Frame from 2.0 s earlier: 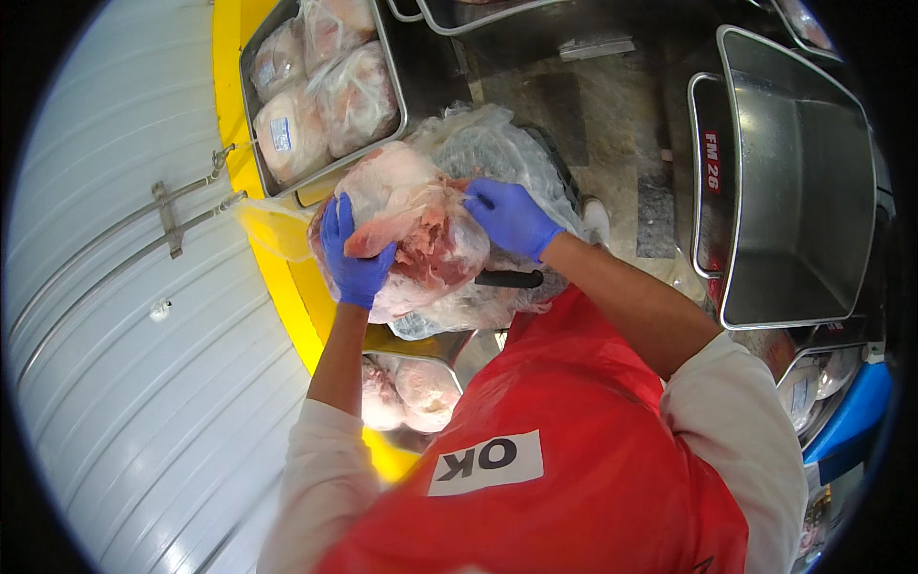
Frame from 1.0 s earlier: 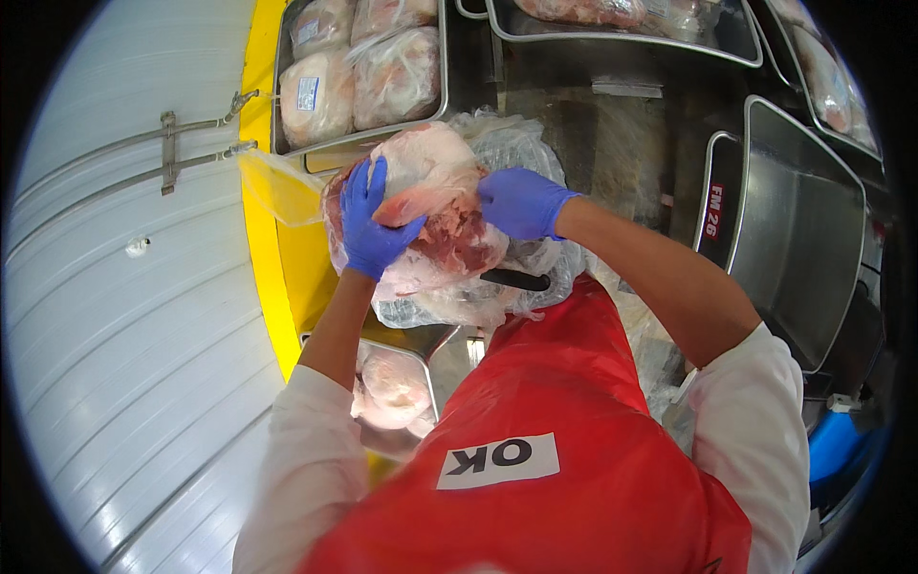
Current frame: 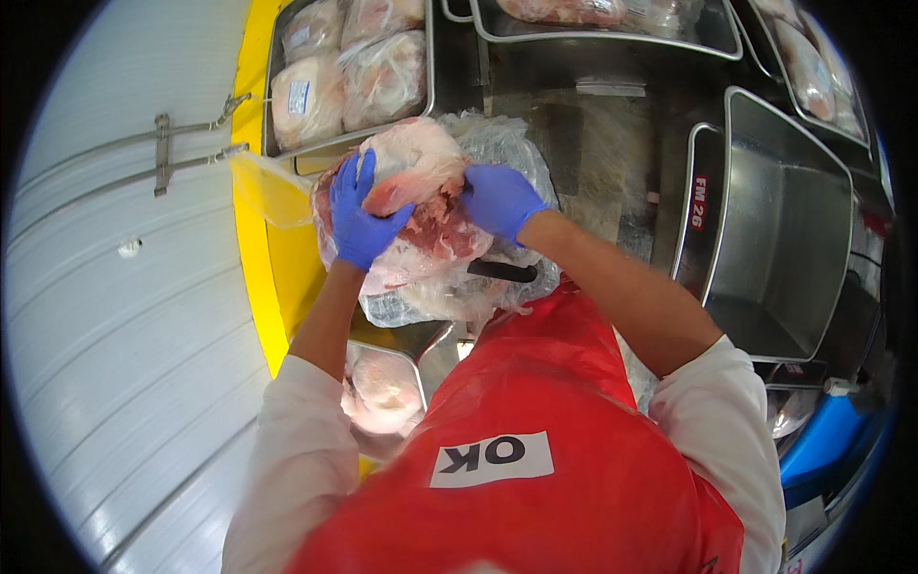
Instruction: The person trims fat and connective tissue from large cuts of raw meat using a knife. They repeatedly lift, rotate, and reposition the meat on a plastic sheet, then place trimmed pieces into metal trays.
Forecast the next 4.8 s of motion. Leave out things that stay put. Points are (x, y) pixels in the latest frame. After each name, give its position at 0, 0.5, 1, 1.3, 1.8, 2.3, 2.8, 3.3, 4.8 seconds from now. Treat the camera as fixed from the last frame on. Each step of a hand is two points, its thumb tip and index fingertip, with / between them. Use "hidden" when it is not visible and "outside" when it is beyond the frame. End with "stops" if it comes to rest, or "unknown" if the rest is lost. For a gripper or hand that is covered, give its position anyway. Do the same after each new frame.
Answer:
large cut of raw meat: (406, 202) (417, 201) (423, 201) (422, 200) (426, 200) (422, 203) (413, 201) (411, 201) (407, 194)
black-handled knife: (478, 267) (478, 267) (478, 267) (478, 267) (478, 267) (478, 267) (478, 267) (478, 267) (548, 305)
small pale strip of fatty tissue: hidden hidden hidden hidden (490, 185) (501, 187) (512, 190) (493, 275) (500, 274)
right hand: (465, 197)/(468, 191) (492, 174)/(492, 171) (494, 195)/(494, 189) (501, 178)/(505, 173) (501, 190)/(503, 185) (520, 190)/(519, 185) (535, 196)/(529, 189) (518, 275)/(510, 264) (580, 328)/(589, 317)

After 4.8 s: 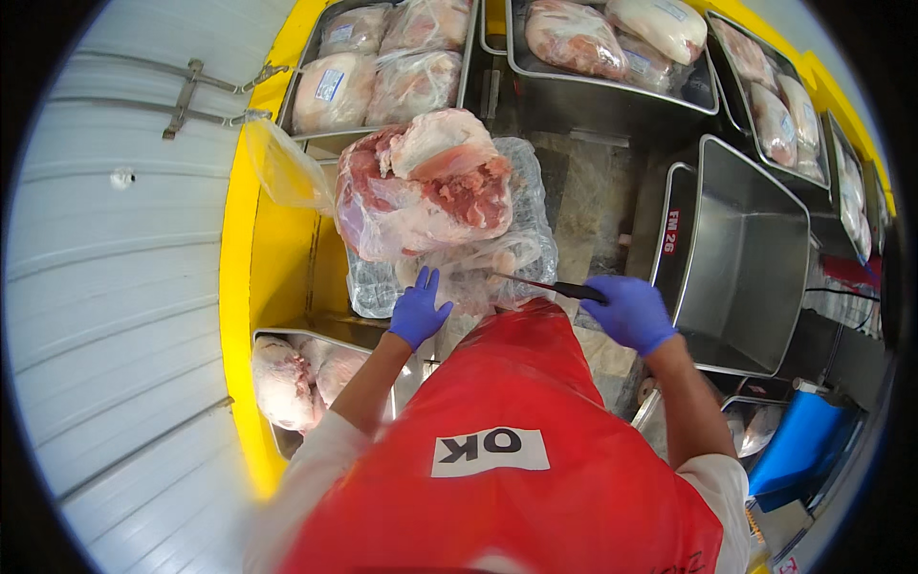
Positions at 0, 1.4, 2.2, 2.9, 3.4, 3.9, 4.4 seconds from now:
large cut of raw meat: (423, 185) (414, 193) (423, 191) (442, 189) (438, 188) (431, 192) (432, 195)
black-handled knife: (554, 287) (608, 193) (555, 186) (503, 215) (514, 187) (558, 183) (559, 201)
left hand: (448, 305)/(433, 272) (472, 152)/(434, 107) (478, 155)/(437, 99) (471, 153)/(452, 126) (458, 147)/(440, 122) (443, 151)/(435, 124) (448, 158)/(435, 127)
right hand: (587, 302)/(593, 295) (641, 214)/(633, 195) (590, 207)/(590, 193) (506, 259)/(515, 245) (524, 215)/(523, 209) (588, 219)/(563, 197) (597, 247)/(574, 219)

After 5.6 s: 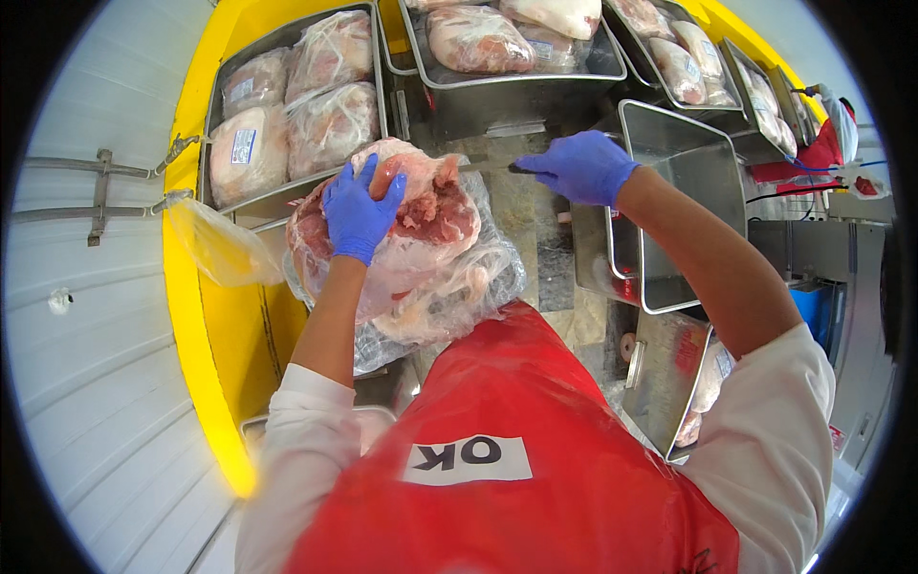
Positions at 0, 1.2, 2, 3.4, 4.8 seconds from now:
black-handled knife: (515, 168) (468, 272) (471, 263) (528, 270) (499, 159)
left hand: (403, 178)/(374, 158) (373, 188)/(348, 173) (378, 197)/(342, 182) (438, 175)/(397, 144) (423, 164)/(391, 156)
right hand: (543, 178)/(535, 172) (487, 280)/(477, 266) (438, 197)/(437, 207) (556, 277)/(555, 265) (540, 182)/(534, 177)

